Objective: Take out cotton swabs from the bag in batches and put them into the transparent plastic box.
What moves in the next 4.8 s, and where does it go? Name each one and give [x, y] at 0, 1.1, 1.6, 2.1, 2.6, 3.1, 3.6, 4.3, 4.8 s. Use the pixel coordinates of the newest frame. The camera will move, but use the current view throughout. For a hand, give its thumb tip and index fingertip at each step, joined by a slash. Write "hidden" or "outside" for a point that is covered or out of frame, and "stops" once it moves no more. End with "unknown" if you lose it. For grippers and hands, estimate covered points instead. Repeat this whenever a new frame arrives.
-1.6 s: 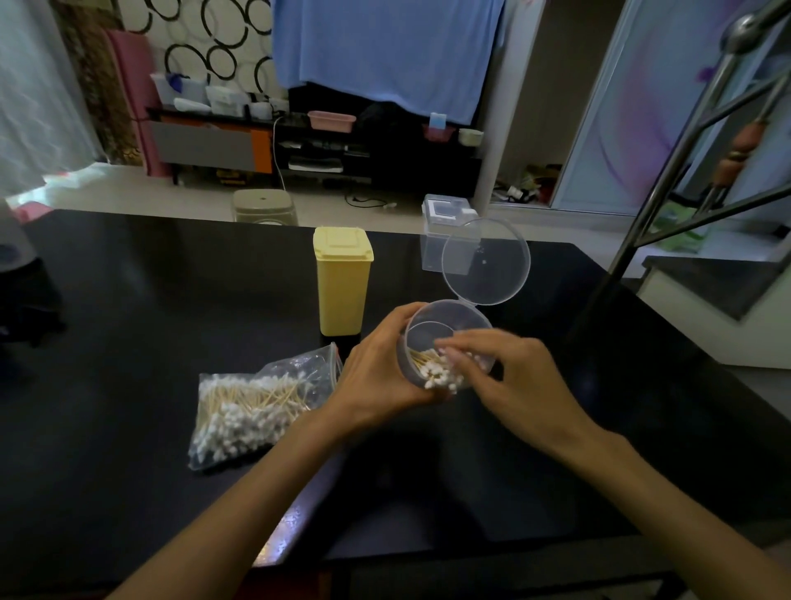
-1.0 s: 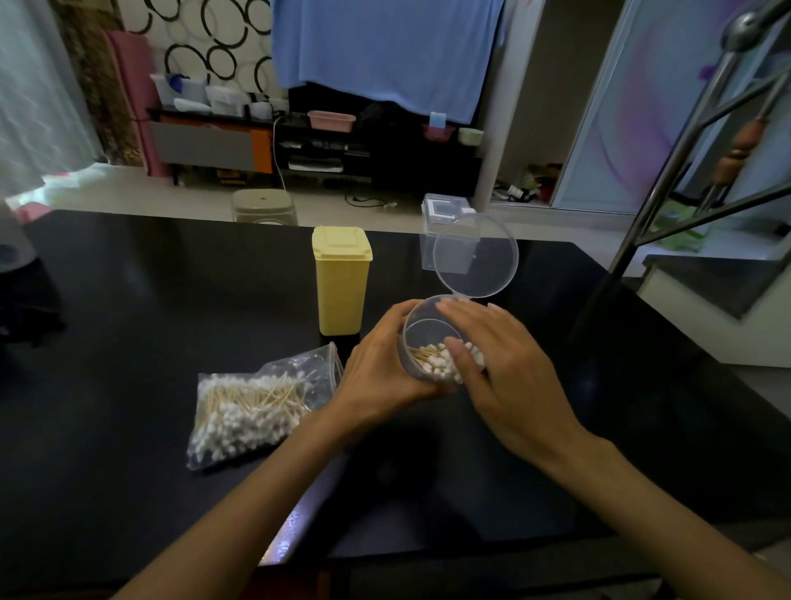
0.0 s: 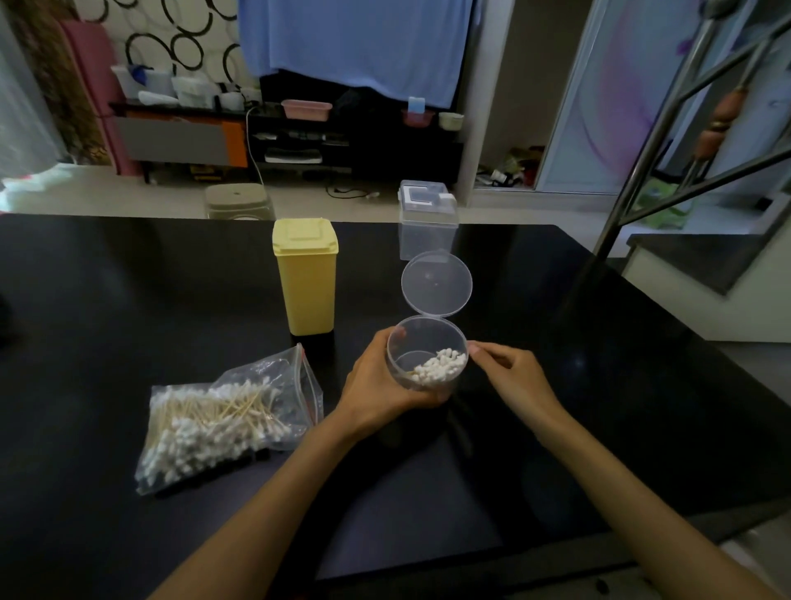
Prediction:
clear zip bag of cotton swabs: [225, 419] [233, 417] [264, 431] [283, 432] [297, 420] [295, 417] [301, 426] [306, 413] [287, 399]
bunch of cotton swabs: hidden hidden hidden hidden hidden hidden hidden [365, 415] [363, 392]
left hand: [450, 400]/[411, 329] [215, 386]/[200, 338] [240, 478]/[239, 368] [281, 483]/[287, 378] [300, 475]/[294, 362] [283, 463]/[279, 361] [305, 452]/[290, 362] [312, 421]/[287, 362] [290, 406]/[258, 356]
right hand: [469, 350]/[461, 341] [284, 388]/[294, 387] [319, 434]/[311, 439] [282, 444]/[285, 434] [315, 436]/[296, 417] [330, 433]/[319, 426] [316, 436]/[294, 424] [357, 424]/[356, 441] [357, 397]/[345, 415]

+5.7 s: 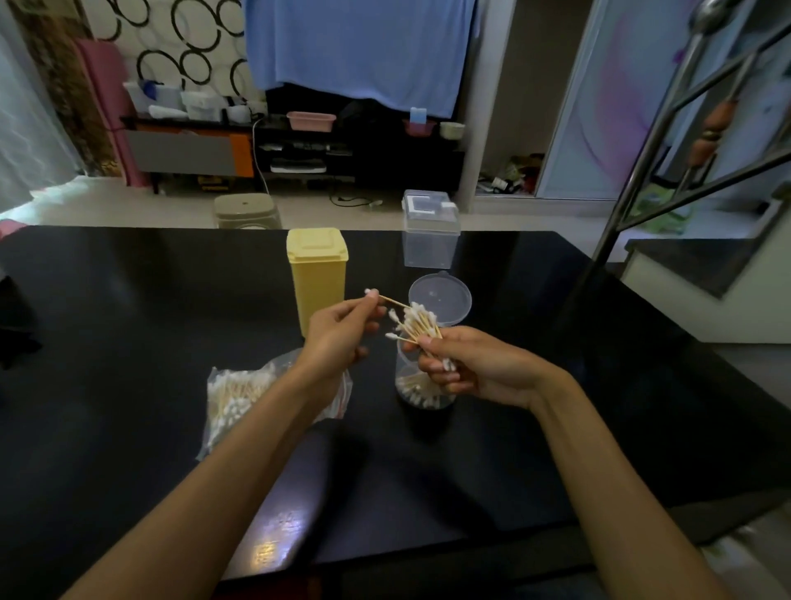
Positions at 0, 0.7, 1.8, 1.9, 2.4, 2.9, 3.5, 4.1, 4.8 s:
bunch of cotton swabs: [421, 333] [450, 321] [450, 322] [455, 315] [482, 318] [447, 337] [427, 367] [437, 369] hidden
left hand: [378, 291]/[389, 300] [431, 312]/[441, 319] [436, 296]/[434, 310] [438, 289]/[439, 303] [384, 337]/[380, 315] [444, 405]/[432, 355] [445, 400]/[420, 344] [445, 403]/[416, 350] [433, 400]/[411, 344]
right hand: [416, 339]/[402, 354] [443, 318]/[421, 329] [451, 301]/[440, 319] [459, 289]/[449, 308] [490, 296]/[484, 315] [442, 306]/[451, 326] [414, 341]/[420, 359] [415, 361]/[411, 363] [435, 360]/[427, 365]

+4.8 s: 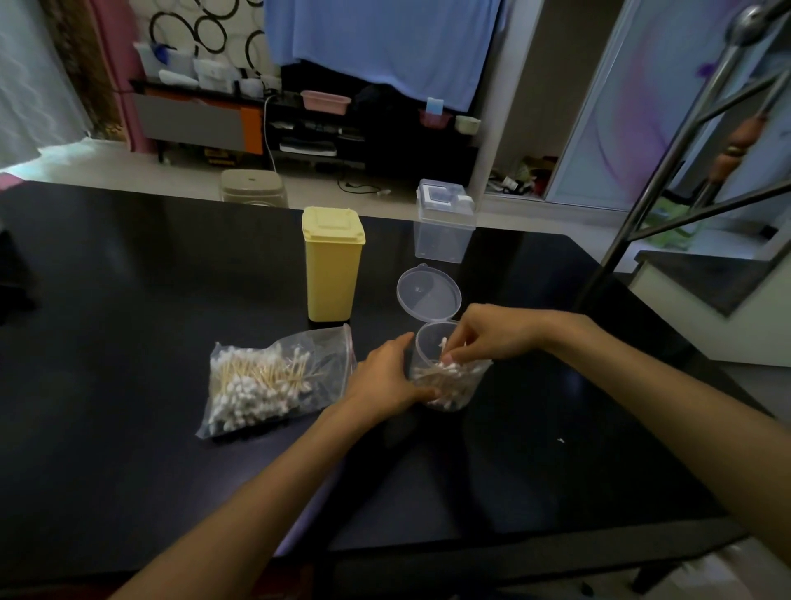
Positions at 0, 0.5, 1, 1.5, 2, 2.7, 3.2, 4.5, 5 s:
clear zip bag of cotton swabs: [273, 381] [273, 381] [267, 394] [302, 423] [308, 418] [312, 413] [317, 410] [324, 420] [326, 415]
left hand: [441, 395]/[422, 336] [331, 351]/[348, 321] [269, 403]/[279, 352] [301, 431]/[301, 364] [314, 446]/[313, 373] [322, 424]/[327, 352] [317, 403]/[314, 350] [338, 404]/[310, 361] [333, 412]/[323, 338]
right hand: [447, 354]/[438, 358] [427, 314]/[411, 312] [354, 376]/[337, 373] [340, 418]/[348, 447] [349, 427]/[358, 426] [333, 411]/[317, 392] [349, 412]/[332, 390] [380, 412]/[359, 412] [370, 398]/[355, 407]

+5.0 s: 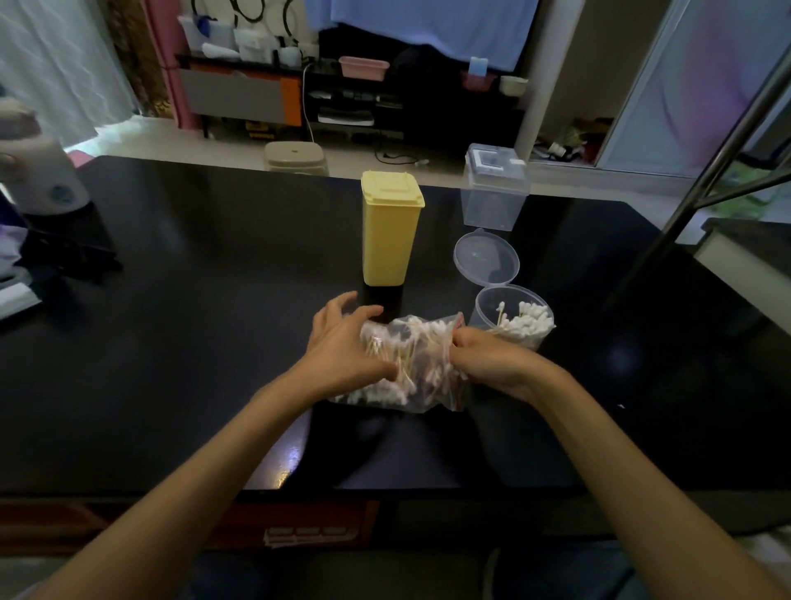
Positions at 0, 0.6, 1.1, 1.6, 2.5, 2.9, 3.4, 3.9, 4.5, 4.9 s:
clear zip bag of cotton swabs: [400, 365] [398, 354] [402, 354] [392, 317] [391, 312] [382, 307] [377, 320] stops
bunch of cotton swabs: hidden [431, 344] [429, 345] [434, 292] [435, 300] [442, 281] [495, 260] [540, 270] [576, 257] [528, 263]
left hand: [397, 368]/[385, 299] [419, 365]/[397, 303] [413, 393]/[403, 306] [416, 353]/[393, 307] [410, 339]/[381, 284] [396, 337]/[366, 282] [408, 309]/[345, 228] [504, 254]/[507, 268] [487, 241]/[486, 265] [517, 255]/[514, 268]
right hand: [432, 356]/[419, 363] [417, 364]/[395, 359] [414, 356]/[401, 361] [425, 298]/[419, 309] [448, 307]/[448, 326] [448, 294]/[448, 309] [492, 272]/[487, 287] [530, 275]/[528, 289] [571, 261]/[549, 276] [520, 261]/[511, 280]

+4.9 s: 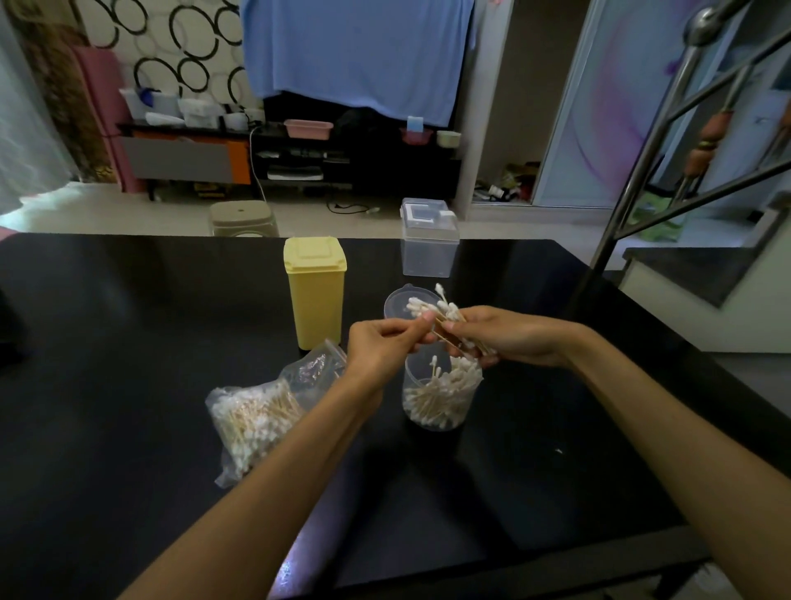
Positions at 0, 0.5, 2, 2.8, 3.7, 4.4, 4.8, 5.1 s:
bunch of cotton swabs: [445, 320] [448, 314] [450, 329] [451, 311] [452, 348] [431, 361] stops
left hand: [433, 314]/[434, 326] [433, 293]/[440, 324] [458, 305]/[446, 319] [438, 282]/[440, 299] [457, 415]/[427, 359] [461, 403]/[437, 366] [466, 409]/[428, 358] [468, 409]/[433, 361]
right hand: [437, 319]/[431, 339] [444, 321]/[443, 338] [452, 368]/[441, 342] [449, 283]/[447, 305] [444, 315]/[454, 332] [425, 324]/[435, 338] [417, 361]/[425, 347] [411, 364]/[421, 353]

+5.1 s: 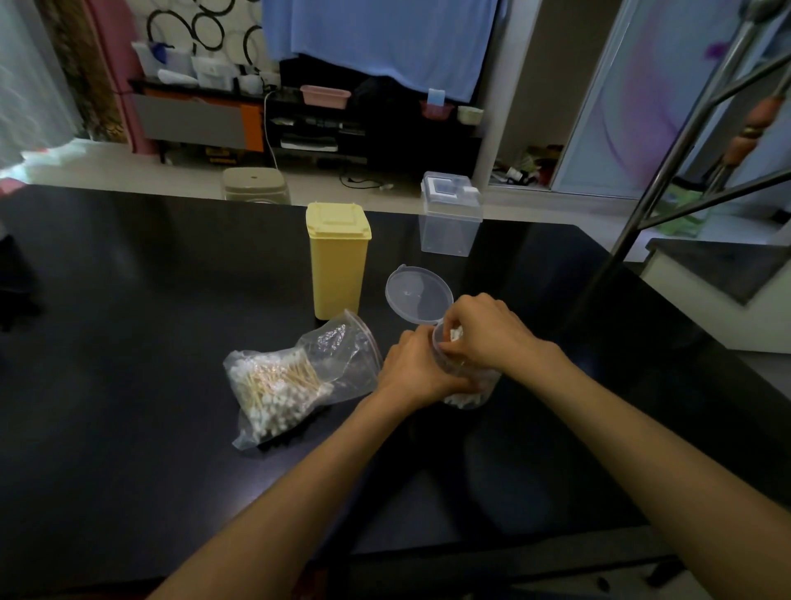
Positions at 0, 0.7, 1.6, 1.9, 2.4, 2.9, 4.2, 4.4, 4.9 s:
clear zip bag of cotton swabs: [295, 380] [295, 380] [295, 380] [295, 380] [295, 380] [295, 380] [306, 396] [309, 417] [341, 420]
left hand: [492, 389]/[455, 338] [450, 320]/[456, 308] [460, 347]/[458, 337] [459, 352]/[456, 352] [428, 365]/[454, 330] [419, 386]/[437, 322] [314, 432]/[290, 344] [304, 452]/[315, 368] [351, 435]/[348, 375]
right hand: [433, 340]/[443, 330] [462, 354]/[452, 357] [465, 356]/[463, 355] [480, 359]/[475, 355] [499, 370]/[497, 357] [464, 368]/[462, 358] [386, 351]/[362, 357] [368, 426]/[356, 420] [339, 413]/[348, 411]

